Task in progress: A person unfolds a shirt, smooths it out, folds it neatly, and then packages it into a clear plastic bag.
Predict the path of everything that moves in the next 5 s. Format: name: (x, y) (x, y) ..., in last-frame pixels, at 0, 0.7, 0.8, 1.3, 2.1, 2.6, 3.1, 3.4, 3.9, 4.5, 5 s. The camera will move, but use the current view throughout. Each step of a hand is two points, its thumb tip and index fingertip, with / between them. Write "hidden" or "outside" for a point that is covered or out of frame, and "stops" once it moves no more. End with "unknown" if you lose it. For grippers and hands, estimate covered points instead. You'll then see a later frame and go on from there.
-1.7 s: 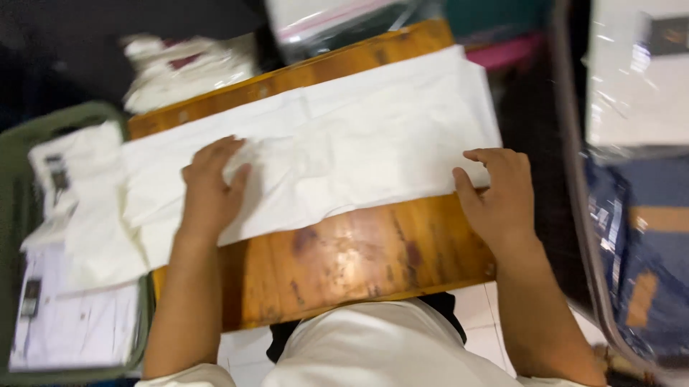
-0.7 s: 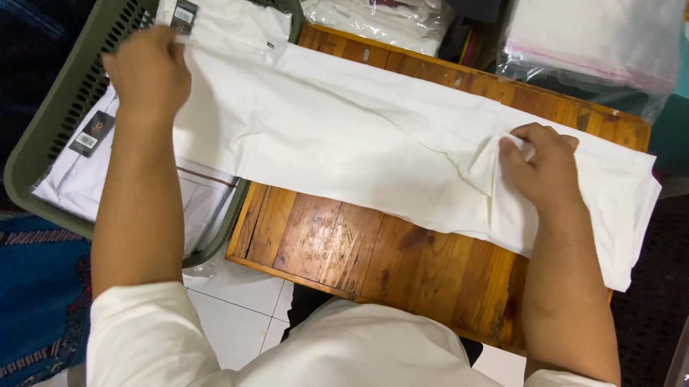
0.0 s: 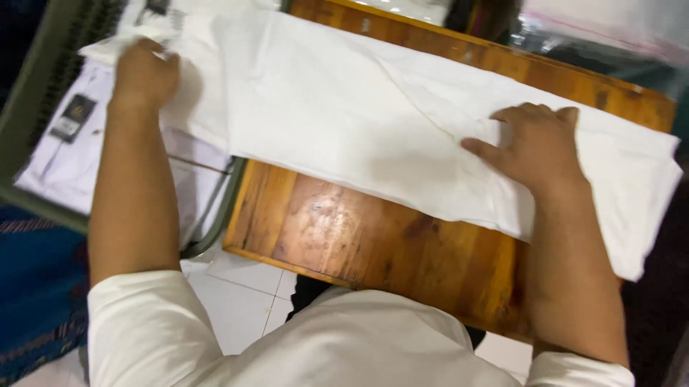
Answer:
white shirt with dark stripes: (393, 134) (383, 132) (381, 131) (374, 115) (385, 123) (386, 119) (386, 120) (381, 124) (387, 131) (388, 130) (399, 129)
left hand: (178, 63)/(163, 60) (160, 113)/(149, 116) (150, 109)/(142, 108) (137, 98)/(130, 95) (136, 118)/(139, 113) (160, 88)/(142, 109) (138, 102)/(143, 110) (138, 104)/(124, 104) (384, 253)/(377, 203) (318, 195)/(302, 168) (311, 158)/(291, 120)
right hand: (469, 140)/(494, 123) (433, 116)/(454, 102) (436, 101)/(450, 105) (447, 87)/(459, 82) (367, 183)/(376, 133) (375, 179)/(375, 137) (377, 177)/(376, 136) (377, 177)/(379, 136) (397, 225)/(404, 186) (446, 220)/(466, 181) (464, 173)/(487, 137)

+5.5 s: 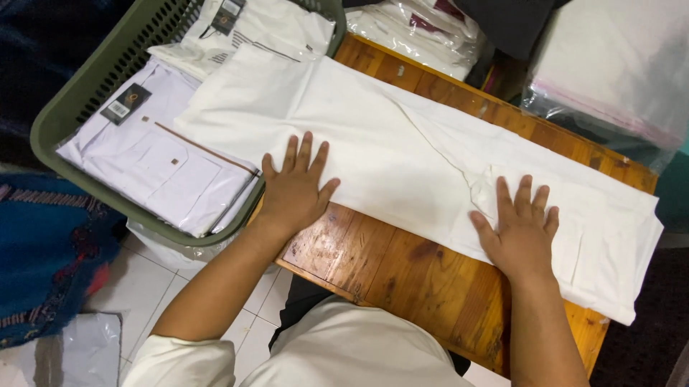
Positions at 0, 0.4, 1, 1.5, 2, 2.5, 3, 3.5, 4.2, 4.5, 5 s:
white shirt with dark stripes: (415, 167) (416, 162) (423, 165) (426, 166) (423, 165) (421, 166) (420, 158) (417, 160) (430, 168) (431, 167) (407, 158)
left hand: (339, 177)/(325, 146) (310, 153)/(293, 123) (305, 84)/(327, 62) (296, 82)/(302, 66) (267, 90)/(272, 84) (274, 101)/(284, 85) (274, 90)/(259, 75) (352, 115)/(346, 97) (240, 76)/(219, 67) (234, 78)/(220, 76) (237, 68)/(239, 44)
right hand: (472, 213)/(502, 183) (427, 184)/(445, 156) (455, 167)/(458, 148) (468, 163)/(465, 153) (464, 168)/(457, 158) (423, 199)/(446, 166) (448, 199)/(475, 168) (436, 186)/(454, 159) (393, 176)/(415, 148) (297, 138)/(302, 106) (287, 112)/(295, 120)

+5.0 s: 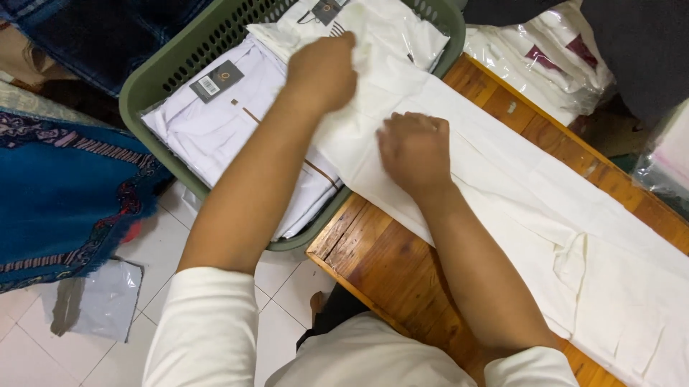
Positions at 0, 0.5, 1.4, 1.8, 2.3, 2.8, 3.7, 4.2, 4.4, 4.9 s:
white shirt with dark stripes: (506, 210) (545, 241) (539, 241) (562, 256) (583, 262) (580, 263) (576, 259) (577, 264) (592, 271) (583, 267)
left hand: (345, 72)/(350, 45) (434, 131)/(447, 110) (450, 258)/(465, 239) (506, 281)/(503, 271) (552, 325)/(554, 313) (573, 358)/(582, 320) (494, 131)/(490, 117) (518, 187)/(514, 147) (525, 199)/(525, 161) (470, 175)/(465, 140)
right hand: (385, 129)/(389, 139) (456, 88)/(487, 95) (528, 159)/(536, 148) (566, 169)/(580, 150) (607, 204)/(623, 182) (609, 212)/(624, 196) (608, 212)/(644, 191) (606, 214)/(639, 200) (550, 208)/(582, 195) (563, 222)/(585, 199)

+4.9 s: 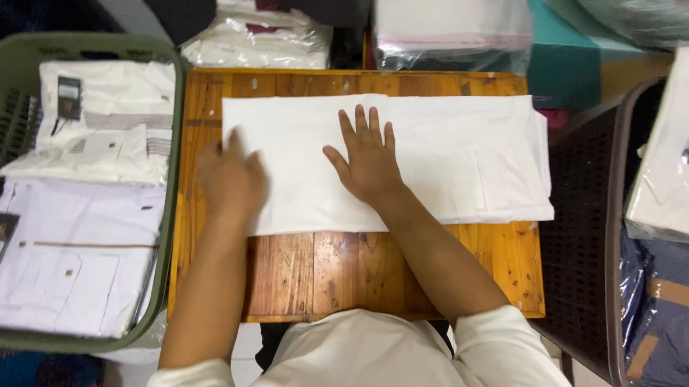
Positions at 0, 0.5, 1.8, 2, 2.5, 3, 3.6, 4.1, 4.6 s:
white shirt with dark stripes: (385, 163) (378, 164) (382, 158) (402, 149) (412, 166) (413, 171) (408, 170) (387, 179) (380, 171)
left hand: (256, 158)/(233, 134) (233, 171)/(221, 166) (429, 160)/(424, 136) (479, 170)/(469, 148) (374, 175)/(364, 145) (348, 130)/(325, 95) (331, 141)/(323, 134) (310, 159)/(311, 157) (300, 166)/(298, 138)
right hand: (326, 146)/(343, 115) (509, 168)/(534, 145) (518, 138)/(420, 123) (504, 118)/(449, 126) (472, 161)/(461, 142) (478, 151)/(474, 141) (478, 139)/(465, 126) (454, 148)/(448, 138) (444, 144)/(449, 121)

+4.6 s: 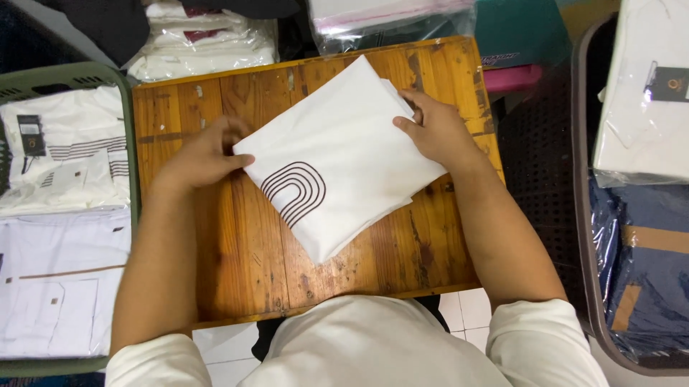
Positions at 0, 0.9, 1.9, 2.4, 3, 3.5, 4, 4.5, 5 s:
white shirt with dark stripes: (339, 156) (330, 160) (331, 161) (339, 158) (331, 170) (326, 186) (322, 189) (328, 188) (323, 174)
left hand: (256, 163)/(251, 135) (334, 197)/(291, 149) (289, 189)/(226, 165) (325, 204)/(296, 170) (344, 260)/(368, 229) (334, 276)/(315, 229) (283, 255)/(256, 224) (283, 262)/(261, 237) (289, 227)/(251, 189)
right hand: (399, 118)/(403, 93) (357, 133)/(364, 99) (364, 144)/(377, 105) (340, 175)/(359, 154) (318, 96)/(319, 104) (376, 113)/(378, 111) (377, 223)/(405, 188) (399, 225)/(402, 207) (383, 183)/(395, 150)

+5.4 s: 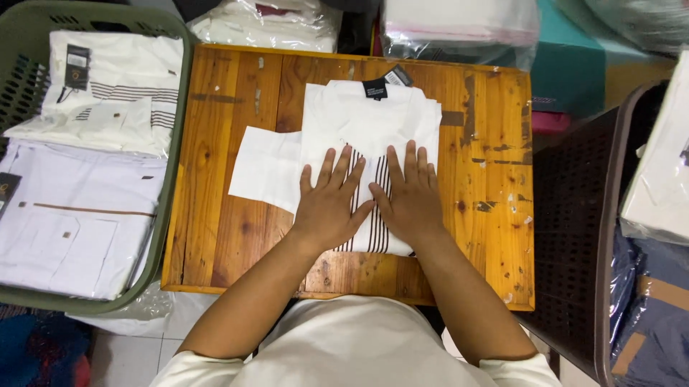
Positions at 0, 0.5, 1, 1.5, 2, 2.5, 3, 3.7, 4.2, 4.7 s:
left hand: (373, 202)/(361, 162) (271, 168)/(227, 145) (286, 153)/(270, 145) (383, 189)/(368, 155) (383, 194)/(368, 156) (379, 195)/(366, 157) (378, 197)/(365, 159) (366, 197)/(361, 159) (357, 192)/(360, 167) (354, 193)/(359, 170)
right hand: (373, 183)/(390, 150) (374, 184)/(391, 152) (373, 184)/(391, 151) (392, 172)/(408, 141) (398, 84)/(417, 68) (381, 95)/(407, 78) (380, 77)/(399, 72) (377, 183)/(380, 177) (388, 184)/(386, 182) (369, 186)/(397, 142)

